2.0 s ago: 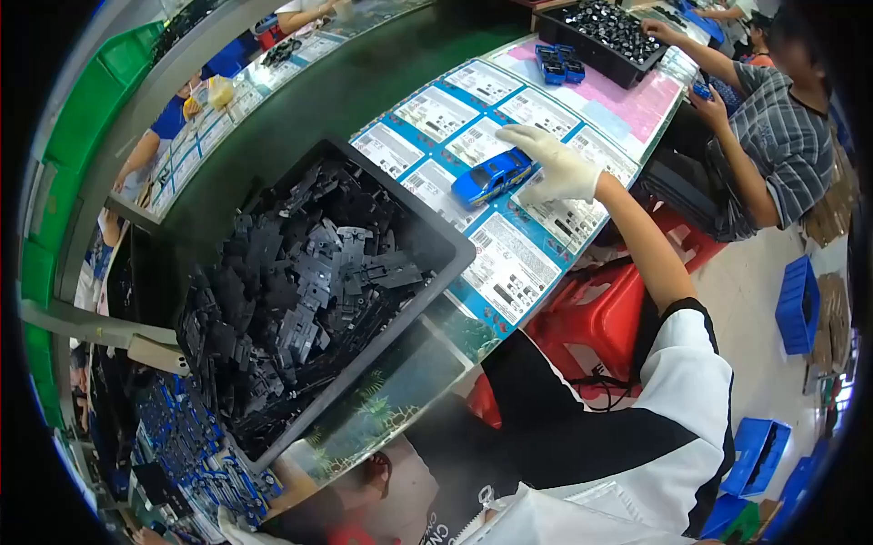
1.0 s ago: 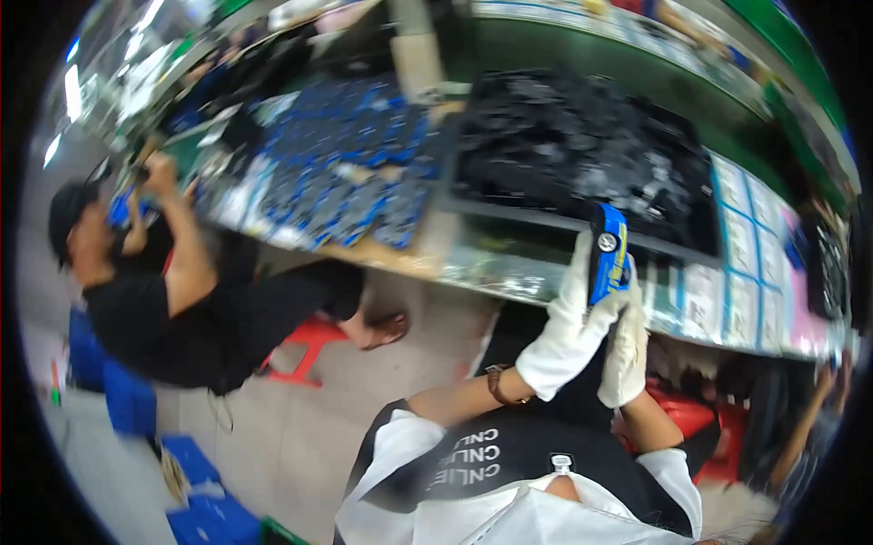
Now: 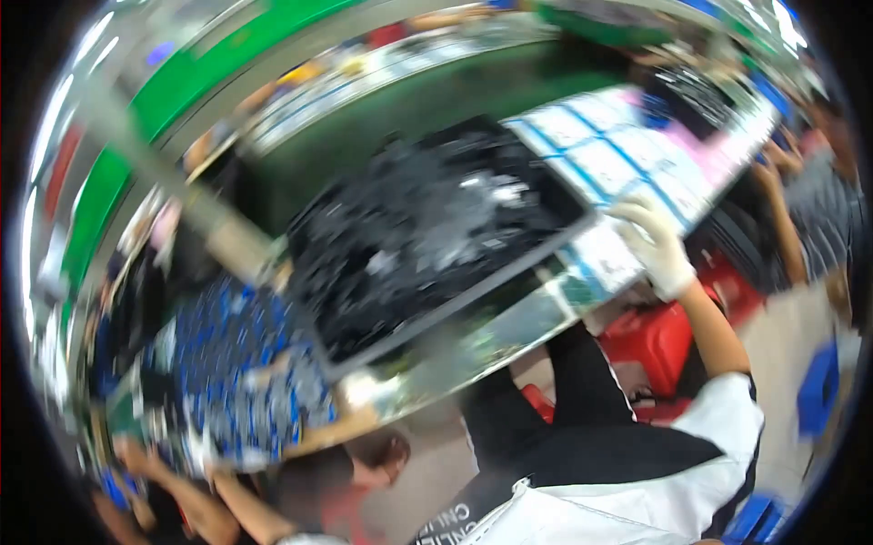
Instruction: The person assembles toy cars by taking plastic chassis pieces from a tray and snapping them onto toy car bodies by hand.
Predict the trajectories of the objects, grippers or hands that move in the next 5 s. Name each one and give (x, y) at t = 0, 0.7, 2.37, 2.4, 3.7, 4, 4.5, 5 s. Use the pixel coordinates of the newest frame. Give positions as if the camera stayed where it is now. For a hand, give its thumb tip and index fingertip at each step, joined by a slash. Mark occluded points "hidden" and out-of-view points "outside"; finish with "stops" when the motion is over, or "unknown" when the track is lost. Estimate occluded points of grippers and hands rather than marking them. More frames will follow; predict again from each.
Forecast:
blue toy car body: (652, 112) (656, 115) (478, 371) (478, 372) (479, 376) (481, 376) (472, 373) (462, 369)
black plastic chassis plate: hidden hidden hidden hidden (540, 246) (511, 236) (506, 222) (468, 363)
left hand: (244, 300)/(232, 291) (234, 452)/(231, 442) (433, 361)/(465, 342) (434, 361)/(465, 343) (415, 376)/(459, 346) (415, 377)/(460, 346) (407, 376)/(451, 345) (421, 376)/(448, 337)
right hand: (629, 232)/(620, 217) (662, 132)/(662, 128) (554, 196)/(553, 183) (554, 197)/(553, 185) (556, 238)/(524, 245) (528, 204)/(485, 201) (505, 242)/(520, 217) (500, 387)/(480, 349)

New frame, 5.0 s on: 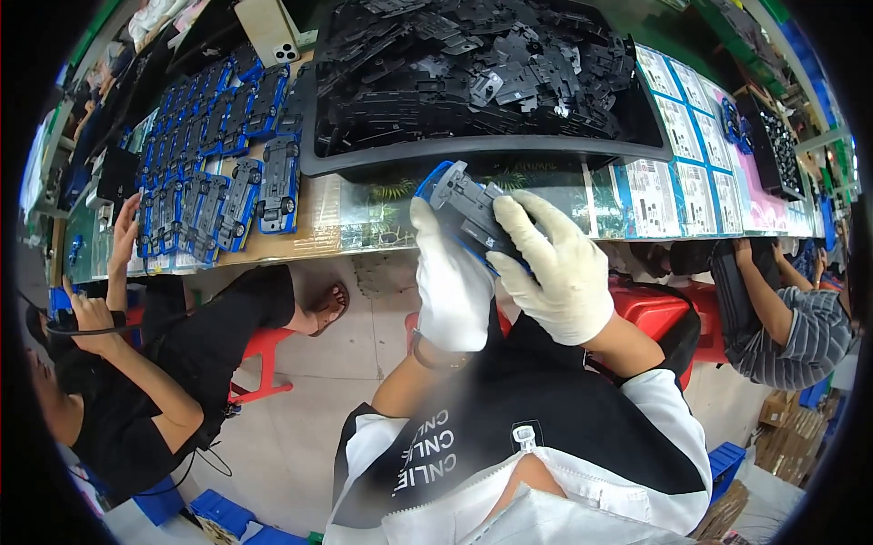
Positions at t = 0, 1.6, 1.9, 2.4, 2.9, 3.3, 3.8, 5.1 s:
blue toy car body: (471, 218) (192, 278) (120, 228) hidden hidden hidden hidden hidden
black plastic chassis plate: (477, 215) (189, 276) (121, 224) hidden hidden hidden hidden hidden
blue toy car body: (730, 121) (730, 121) (730, 121) (730, 121) (726, 119) (733, 116) (523, 189) (473, 196)
left hand: (416, 205)/(462, 178) (188, 273)/(177, 273) (126, 231)/(114, 236) (133, 235)/(132, 236) (219, 269)/(231, 255) (493, 218)/(497, 193) (490, 174)/(509, 164) (405, 221)/(488, 173)
right hand: (498, 262)/(501, 203) (504, 260)/(503, 212) (566, 226)/(559, 212) (655, 187)/(653, 177) (721, 132)/(720, 125) (730, 149)/(733, 142) (608, 192)/(607, 165) (485, 234)/(481, 188)

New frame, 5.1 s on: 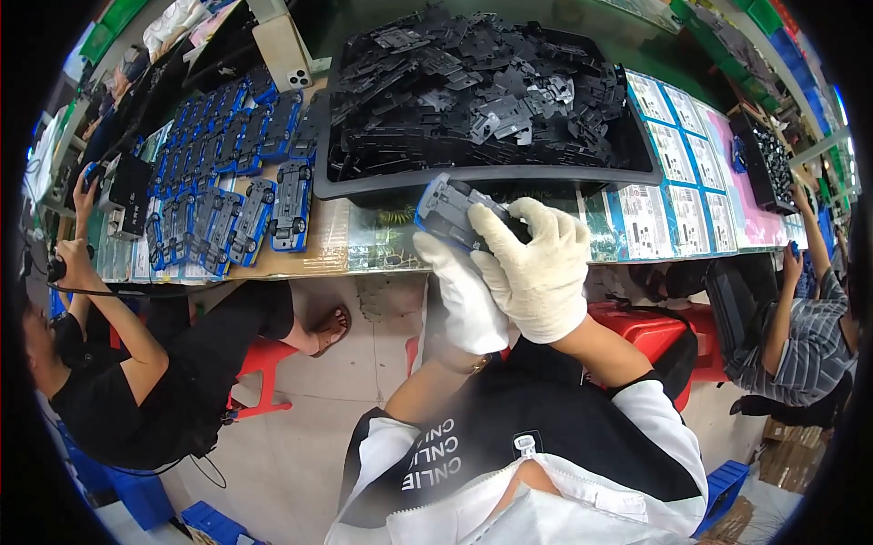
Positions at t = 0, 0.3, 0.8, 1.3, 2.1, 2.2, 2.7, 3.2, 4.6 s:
blue toy car body: (471, 221) (467, 215) (473, 222) (426, 251) (110, 238) hidden hidden hidden hidden
black plastic chassis plate: (468, 217) (466, 219) (461, 230) (435, 245) (113, 233) hidden hidden hidden hidden
left hand: (410, 243)/(486, 200) (455, 217)/(466, 197) (440, 221)/(448, 198) (418, 233)/(429, 213) (121, 232)/(108, 241) (125, 229)/(112, 240) (152, 241)/(149, 236) (148, 192)/(143, 199) (444, 217)/(440, 226)
right hand: (483, 256)/(479, 214) (485, 255)/(484, 217) (500, 263)/(495, 215) (476, 283)/(474, 227) (560, 241)/(554, 229) (565, 243)/(559, 230) (569, 235)/(565, 230) (665, 218)/(668, 209) (708, 184)/(725, 177)

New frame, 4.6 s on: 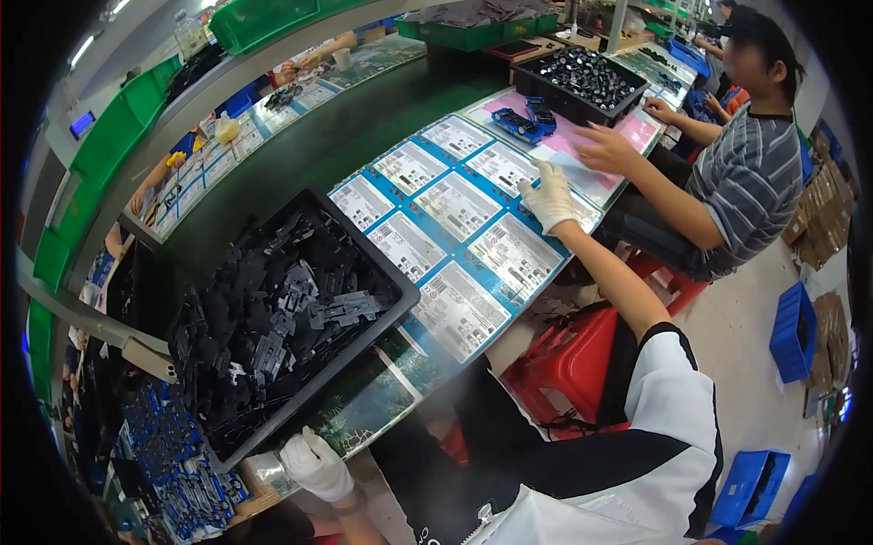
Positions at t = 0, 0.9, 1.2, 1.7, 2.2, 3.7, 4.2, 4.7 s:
blue toy car body: (516, 125) (521, 148) (485, 229) (336, 469) (312, 490) (304, 493) (298, 497) (282, 492)
black plastic chassis plate: hidden hidden hidden hidden hidden hidden (326, 271) (312, 459)
left hand: (306, 433)/(309, 439) (313, 430)/(314, 432) (357, 437)/(348, 407) (308, 465)/(338, 410) (306, 484)/(322, 433) (304, 473)/(329, 446) (292, 487)/(314, 448) (284, 481)/(301, 436)
right hand: (521, 184)/(534, 159) (527, 162)/(535, 155) (517, 249)/(518, 203) (391, 456)/(377, 404) (382, 474)/(362, 425) (291, 282)/(281, 282) (317, 286)/(324, 253) (349, 474)/(313, 453)

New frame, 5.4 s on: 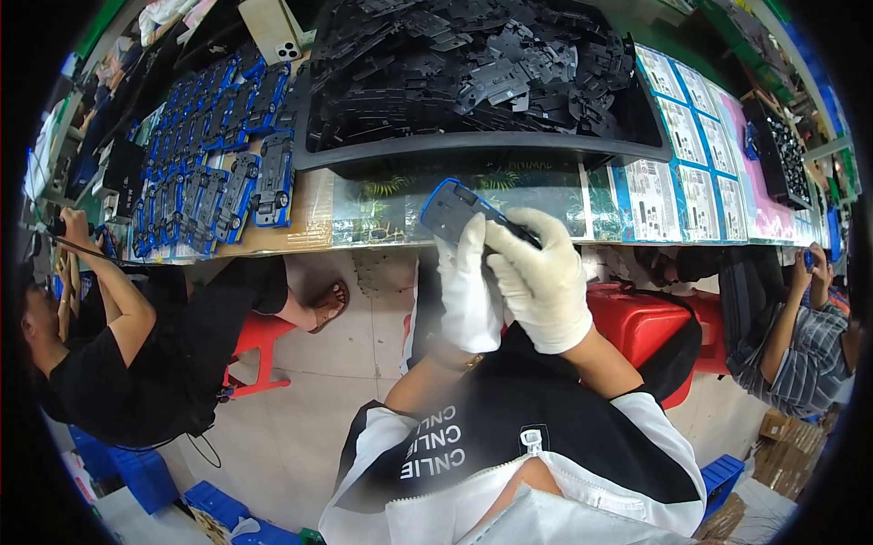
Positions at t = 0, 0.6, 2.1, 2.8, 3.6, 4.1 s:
blue toy car body: (477, 225) (470, 229) (490, 251) (461, 256) (466, 255) (442, 250)
black plastic chassis plate: (475, 226) (472, 232) (491, 253) (461, 259) (467, 259) (439, 254)
left hand: (473, 221)/(469, 205) (458, 222)/(455, 200) (461, 229)/(467, 205) (417, 226)/(434, 218) (421, 230)/(434, 221) (434, 251)/(434, 232)
right hand: (495, 260)/(499, 222) (500, 264)/(502, 221) (506, 279)/(506, 240) (493, 288)/(498, 241) (488, 288)/(494, 244) (472, 276)/(475, 237)

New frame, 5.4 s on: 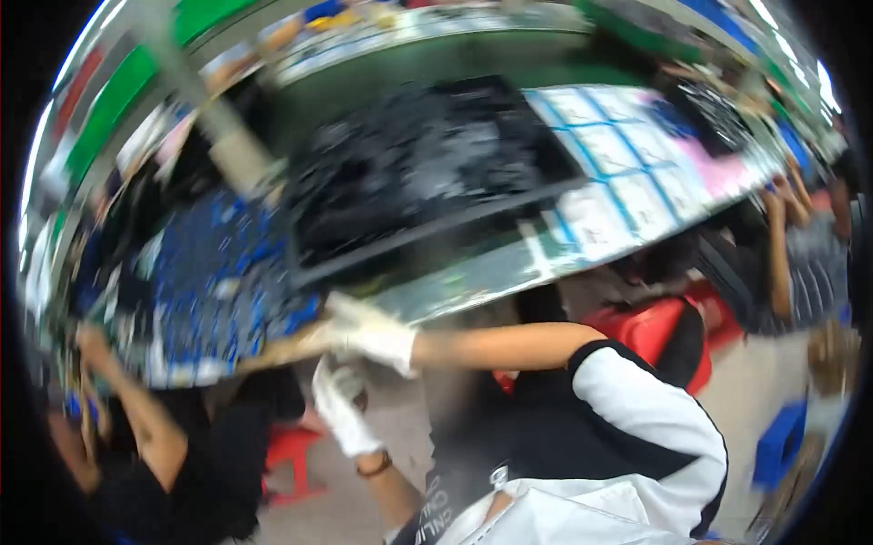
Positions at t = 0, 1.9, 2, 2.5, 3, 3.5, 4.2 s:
blue toy car body: (664, 117) (458, 292) (450, 296) (444, 302) (453, 298) (449, 299) (445, 304)
black plastic chassis plate: hidden hidden hidden (437, 178) (465, 234) (427, 306) (426, 313)
left hand: (330, 371)/(331, 356) (409, 292)/(457, 258) (396, 299)/(442, 264) (357, 319)/(401, 287) (377, 317)/(417, 283) (387, 327)/(430, 283) (399, 309)/(415, 291)
right hand: (332, 327)/(329, 299) (555, 286)/(534, 276) (539, 276)/(513, 264) (455, 195)/(428, 173) (486, 259)/(473, 219) (445, 330)/(433, 289) (472, 322)/(468, 281)

